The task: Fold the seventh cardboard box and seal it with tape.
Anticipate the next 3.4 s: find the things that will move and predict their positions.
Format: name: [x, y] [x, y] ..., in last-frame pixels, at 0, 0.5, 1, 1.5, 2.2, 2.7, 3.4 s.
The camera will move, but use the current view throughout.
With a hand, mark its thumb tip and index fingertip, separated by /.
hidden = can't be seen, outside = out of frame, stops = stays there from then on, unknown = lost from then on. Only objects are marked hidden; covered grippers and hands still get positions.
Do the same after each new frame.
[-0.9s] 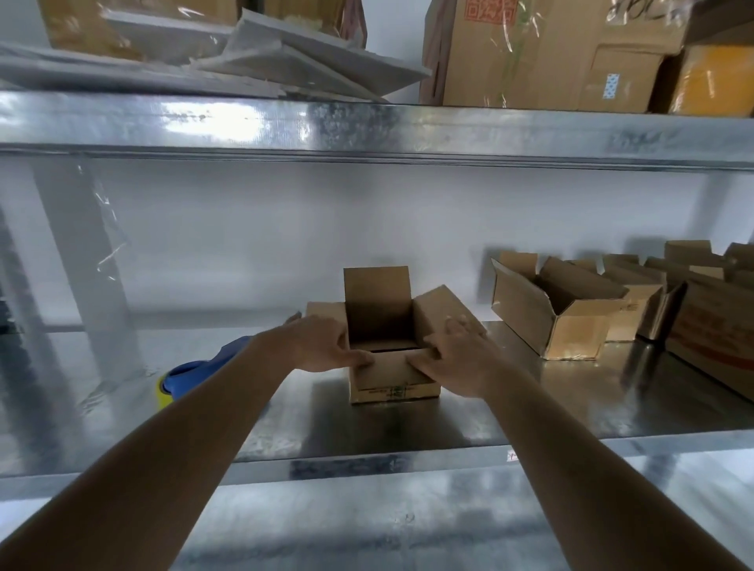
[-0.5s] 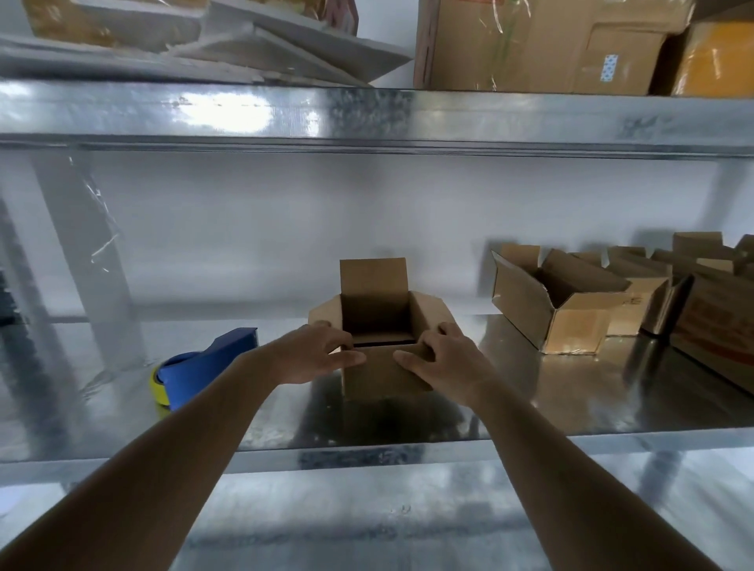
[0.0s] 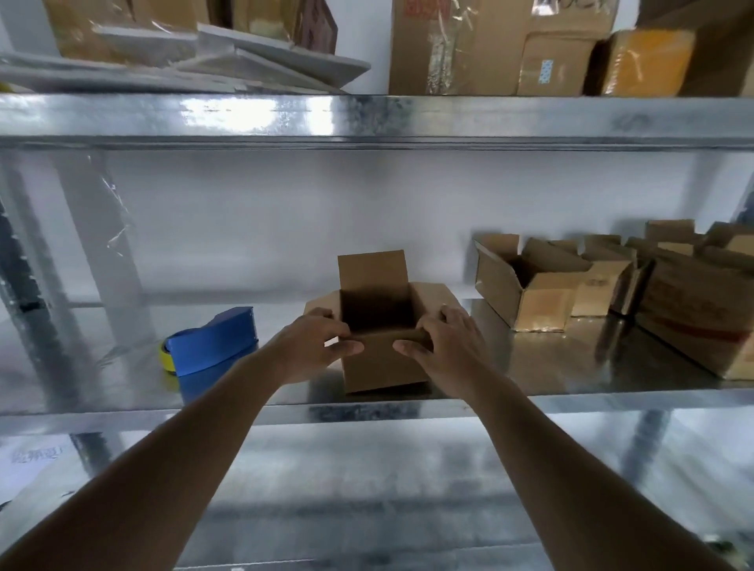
small open brown cardboard box: [381, 328] [471, 361] [688, 378] [702, 361] [652, 339] [639, 338] [628, 327]
left hand: [359, 344]/[355, 348] [444, 385]/[434, 388] [662, 406]/[630, 408] [681, 385]/[659, 383] [649, 351]/[623, 332] [635, 351]/[605, 344] [622, 332]/[594, 322]
right hand: [396, 340]/[415, 335] [502, 390]/[527, 382] [745, 414]/[745, 398] [748, 389]/[752, 386] [696, 342]/[686, 332] [681, 343]/[674, 356] [657, 323]/[651, 330]

